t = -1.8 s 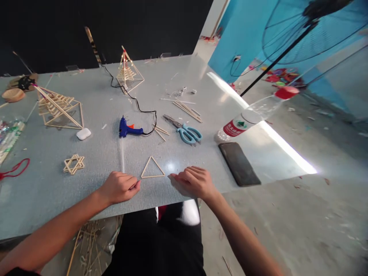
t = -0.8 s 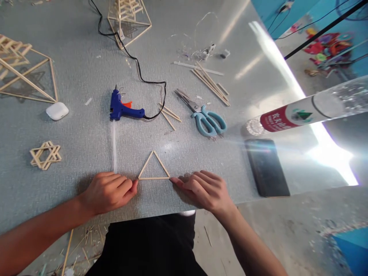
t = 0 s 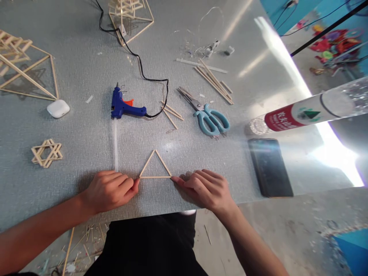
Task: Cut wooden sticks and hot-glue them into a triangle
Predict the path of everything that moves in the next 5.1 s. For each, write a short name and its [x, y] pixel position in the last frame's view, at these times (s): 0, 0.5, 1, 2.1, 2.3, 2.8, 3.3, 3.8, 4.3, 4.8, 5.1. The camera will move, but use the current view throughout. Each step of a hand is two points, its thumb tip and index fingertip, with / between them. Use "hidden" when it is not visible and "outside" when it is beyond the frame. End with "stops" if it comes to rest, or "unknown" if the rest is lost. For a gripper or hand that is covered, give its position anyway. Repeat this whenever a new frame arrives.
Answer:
blue hot glue gun: [120, 107] [120, 107] [120, 107] [120, 107] [120, 107] [116, 103] outside hidden [221, 163] [205, 163] [214, 150]
left hand: [137, 180]/[124, 192] [136, 181]/[124, 192] [137, 181]/[123, 192] [135, 184]/[123, 195] [134, 193]/[121, 202] [130, 217]/[112, 224] [128, 211]/[114, 218] [130, 206]/[123, 208] [125, 211]/[116, 212] [128, 197]/[121, 202] [131, 183]/[128, 189]
right hand: [179, 181]/[191, 190] [178, 180]/[190, 189] [177, 181]/[190, 189] [187, 175]/[203, 184] [180, 147]/[186, 144] [135, 112]/[132, 106] [109, 30]/[133, 65] [325, 3]/[286, 23] [215, 176]/[202, 156] [195, 166]/[197, 158] [198, 146]/[211, 128]

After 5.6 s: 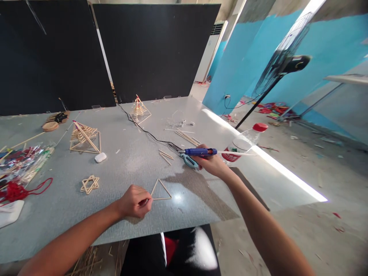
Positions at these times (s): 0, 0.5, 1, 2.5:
blue hot glue gun: [202, 153] [207, 162] [194, 180] [193, 182]
left hand: [150, 201]/[148, 207] [149, 204]/[147, 210] [151, 204]/[148, 211] [170, 208]/[176, 197]
right hand: [191, 156]/[195, 154] [188, 155]/[188, 153] [181, 176]/[188, 170] [192, 177]/[196, 179]

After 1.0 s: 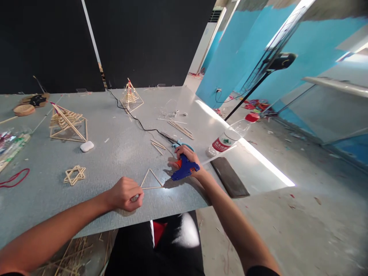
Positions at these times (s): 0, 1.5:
blue hot glue gun: [185, 169] [191, 177]
left hand: [140, 194]/[138, 200] [160, 196]/[166, 185]
right hand: [172, 165]/[179, 159] [182, 166]/[186, 167]

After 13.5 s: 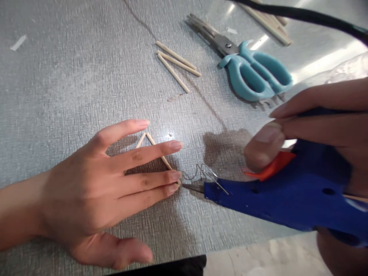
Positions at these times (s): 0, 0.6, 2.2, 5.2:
left hand: [151, 245]/[176, 189] [152, 251]/[176, 189] [153, 248]/[174, 193] [152, 253]/[173, 191]

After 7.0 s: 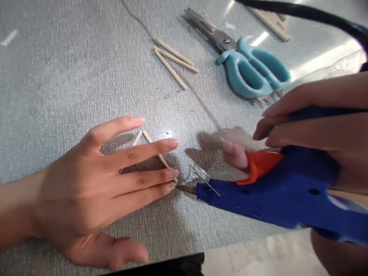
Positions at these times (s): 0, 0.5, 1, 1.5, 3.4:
blue hot glue gun: [299, 184] [306, 172] [308, 177] [310, 185] [318, 110]
right hand: [299, 132]/[261, 154] [261, 122]/[250, 141] unknown

